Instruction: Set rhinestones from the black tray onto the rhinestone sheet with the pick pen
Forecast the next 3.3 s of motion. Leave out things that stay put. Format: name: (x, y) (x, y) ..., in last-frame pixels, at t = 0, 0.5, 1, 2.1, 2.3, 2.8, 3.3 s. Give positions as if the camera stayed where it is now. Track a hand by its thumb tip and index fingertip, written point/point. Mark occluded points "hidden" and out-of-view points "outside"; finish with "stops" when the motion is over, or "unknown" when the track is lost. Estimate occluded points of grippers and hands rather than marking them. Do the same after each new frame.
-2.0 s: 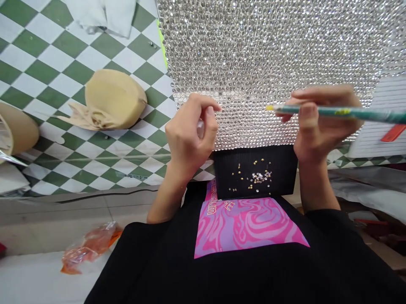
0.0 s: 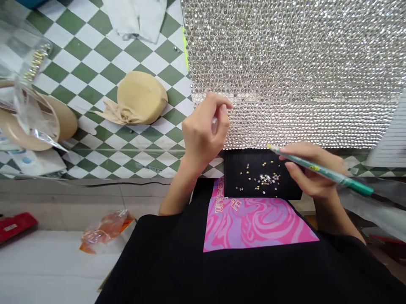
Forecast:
green pick pen with yellow tip: (318, 169) (302, 191) (311, 191) (349, 126) (329, 105) (308, 105) (318, 187)
right hand: (285, 165)/(282, 152) (277, 184)/(273, 187) (282, 182)/(278, 184) (305, 118)/(300, 115) (284, 106)/(280, 100) (274, 102)/(269, 101) (287, 178)/(280, 172)

